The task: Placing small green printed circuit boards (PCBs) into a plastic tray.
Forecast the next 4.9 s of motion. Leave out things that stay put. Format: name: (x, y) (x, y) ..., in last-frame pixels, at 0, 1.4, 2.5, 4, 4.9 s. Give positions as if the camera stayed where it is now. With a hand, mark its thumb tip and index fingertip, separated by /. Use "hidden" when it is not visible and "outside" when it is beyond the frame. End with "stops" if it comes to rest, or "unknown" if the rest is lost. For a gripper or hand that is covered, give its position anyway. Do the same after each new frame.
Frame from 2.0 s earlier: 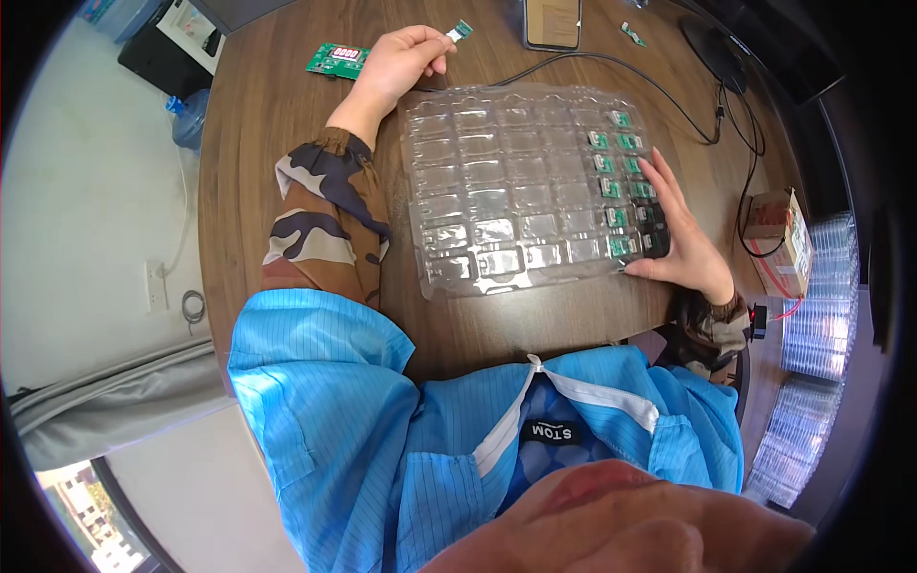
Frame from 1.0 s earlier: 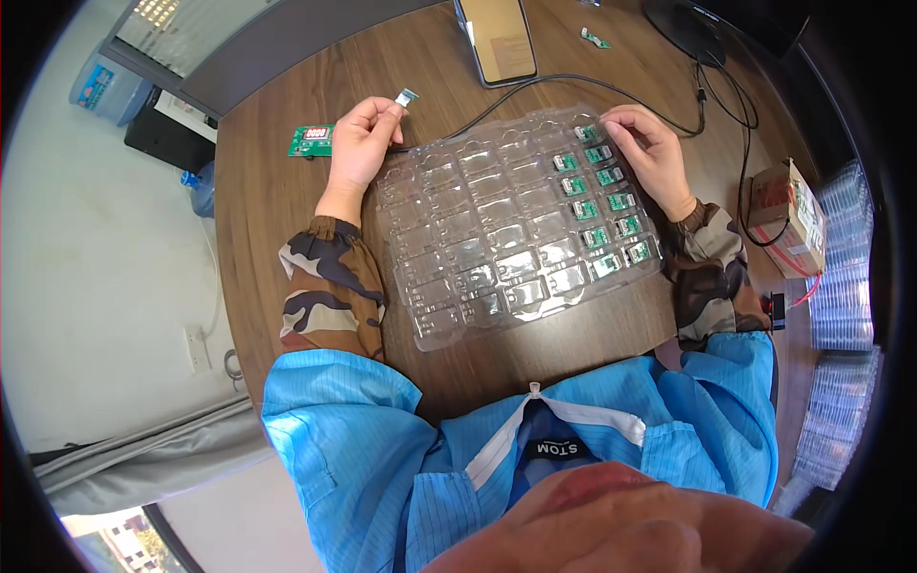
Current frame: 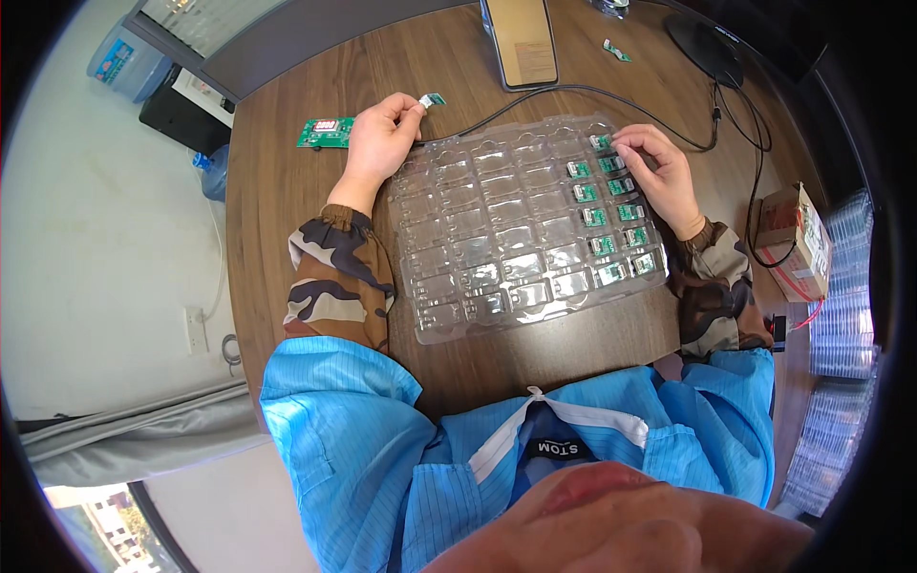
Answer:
clear plastic compartment tray: (524, 226) hidden (513, 282) stops

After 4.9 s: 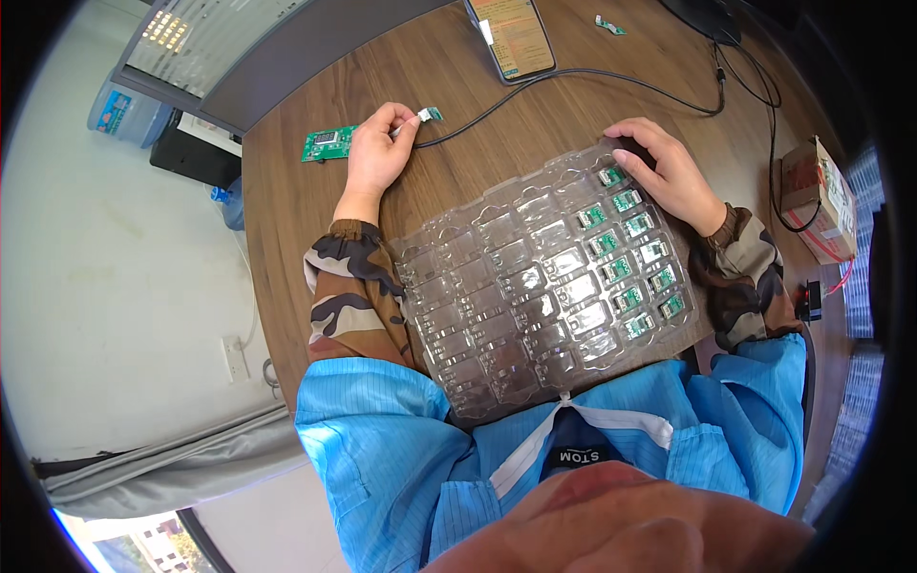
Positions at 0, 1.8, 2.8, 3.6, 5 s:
left hand: (412, 122)/(410, 123) (413, 111)/(409, 121) (408, 116)/(409, 117) (413, 109)/(413, 111) (426, 106)/(424, 112)
right hand: (622, 154)/(613, 134) (629, 142)/(616, 129) (768, 173)/(768, 161) (817, 285)/(819, 266) (527, 90)/(533, 87)

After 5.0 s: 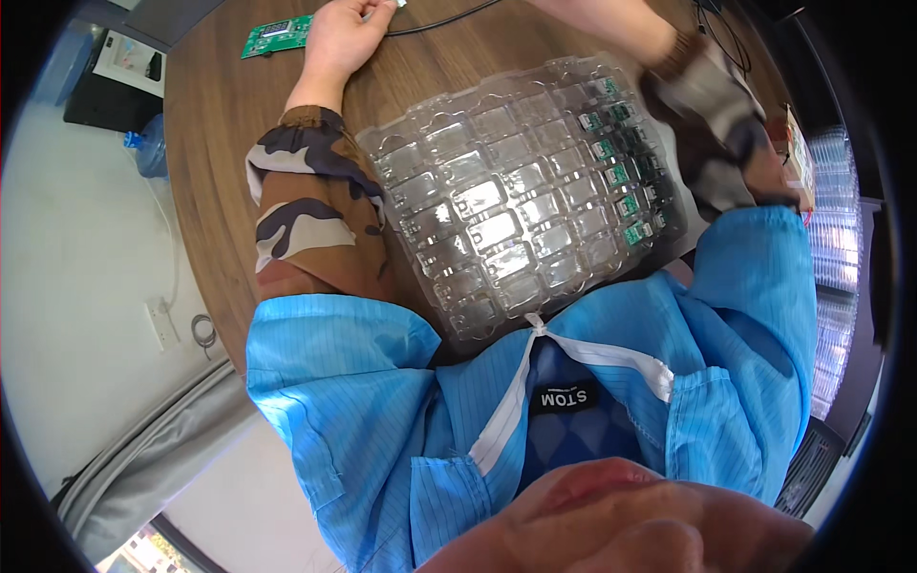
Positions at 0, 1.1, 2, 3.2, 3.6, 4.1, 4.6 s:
small green PCB: (592, 120) (558, 67) outside outside stops
test cable with white connector: (400, 3) (392, 6) outside (382, 3) stops
left hand: (396, 5)/(390, 13) (381, 12)/(375, 22) outside/(380, 8) (373, 10)/(370, 20) (375, 17)/(373, 25) unknown
right hand: outside (561, 78)/(557, 66) outside (768, 213)/(772, 200) (768, 233)/(771, 224) (763, 242)/(766, 236) (764, 240)/(767, 230)

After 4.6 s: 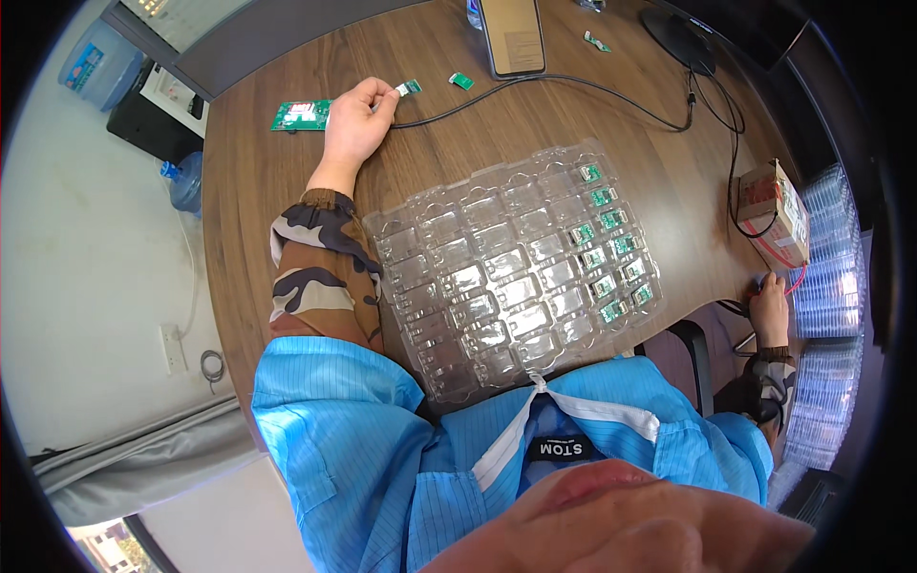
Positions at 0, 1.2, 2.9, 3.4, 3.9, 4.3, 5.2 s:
small green PCB: (461, 80) (461, 80) (457, 80) (511, 75) (760, 261) (861, 260) hidden
small green PCB: (411, 86) (410, 89) (417, 92) (388, 92) (376, 90) (357, 94) (379, 96)
test cable with white connector: (401, 90) (402, 91) (406, 96) (379, 95) (367, 95) (349, 99) (371, 101)
left hand: (390, 96)/(388, 104) (390, 99)/(388, 105) (393, 103)/(391, 111) (374, 101)/(373, 105) (360, 97)/(360, 105) (344, 103)/(340, 102) (366, 107)/(361, 107)
right hand: (763, 294)/(766, 283) (764, 290)/(768, 277) (461, 83)/(469, 83) (525, 91)/(520, 81) (758, 271)/(761, 258) (855, 267)/(856, 257) (851, 254)/(853, 253)

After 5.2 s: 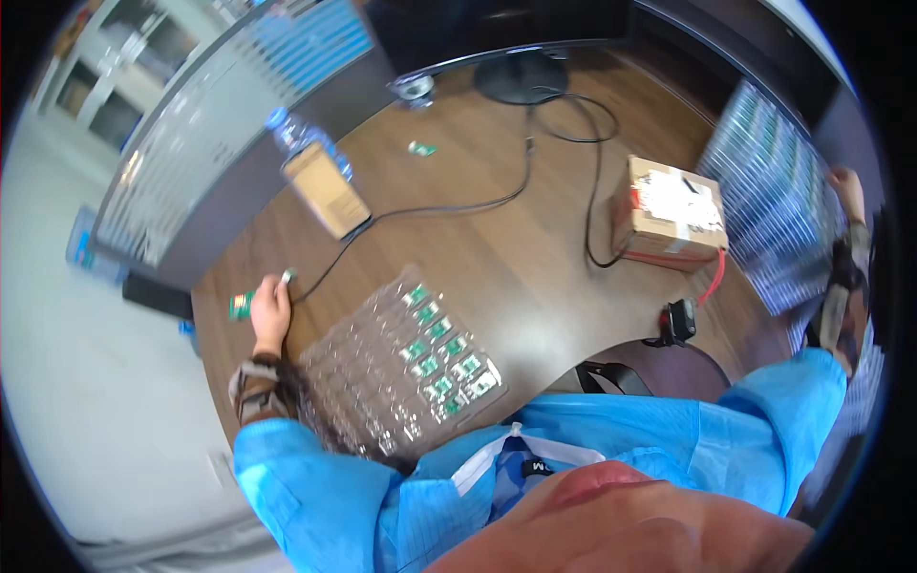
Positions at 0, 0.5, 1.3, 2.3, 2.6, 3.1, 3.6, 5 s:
small green PCB: (289, 274) (302, 256) (308, 263) (317, 267) (313, 264) stops
small green PCB: (414, 350) (414, 350) (417, 346) (344, 324) stops
test cable with white connector: (285, 279) (296, 261) (302, 267) stops
left hand: (282, 285)/(281, 285) (289, 270)/(287, 270) (295, 273)/(295, 273) (304, 277)/(304, 279) (302, 276)/(302, 277) unknown
right hand: (830, 178)/(832, 175) (745, 168)/(737, 141) (445, 338)/(426, 335) (394, 308)/(380, 296) (536, 281)/(530, 267) (694, 289)/(698, 261) (712, 290)/(711, 277) (717, 287)/(719, 274)

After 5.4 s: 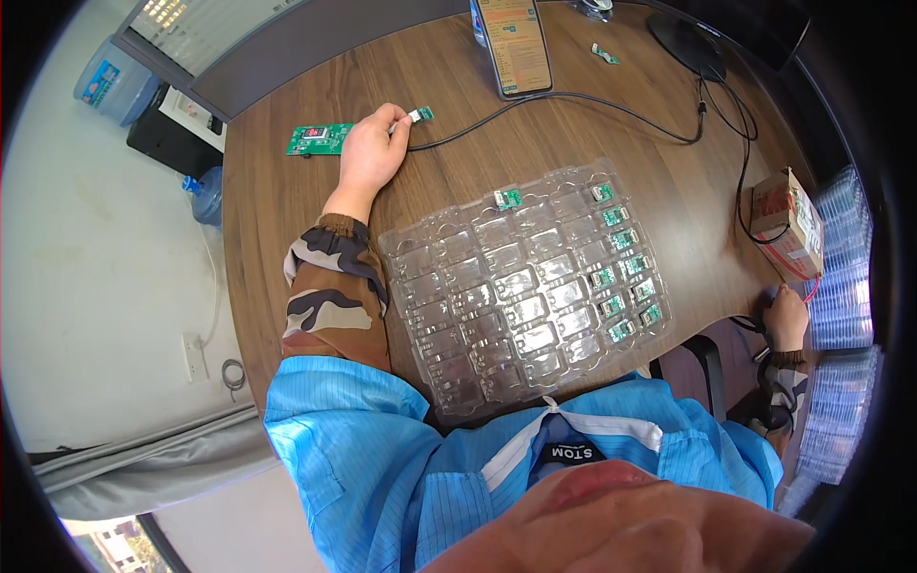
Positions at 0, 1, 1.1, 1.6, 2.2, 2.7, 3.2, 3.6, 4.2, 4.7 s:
small green PCB: (424, 113) (425, 113) (425, 113) (425, 113) (424, 113) (427, 110) (434, 105) (436, 81) (454, 86) (454, 86)
small green PCB: (507, 199) (507, 199) (507, 199) (507, 199) (507, 199) (507, 199) (507, 199) (507, 199) (501, 202) (443, 127)
right hand: (778, 307)/(782, 296) (780, 306)/(782, 298) (780, 306)/(782, 298) (781, 305)/(782, 298) (780, 305)/(782, 299) (785, 305)/(787, 298) (496, 106)/(492, 97) (442, 84)/(443, 78) (521, 196)/(511, 183) (460, 123)/(450, 121)

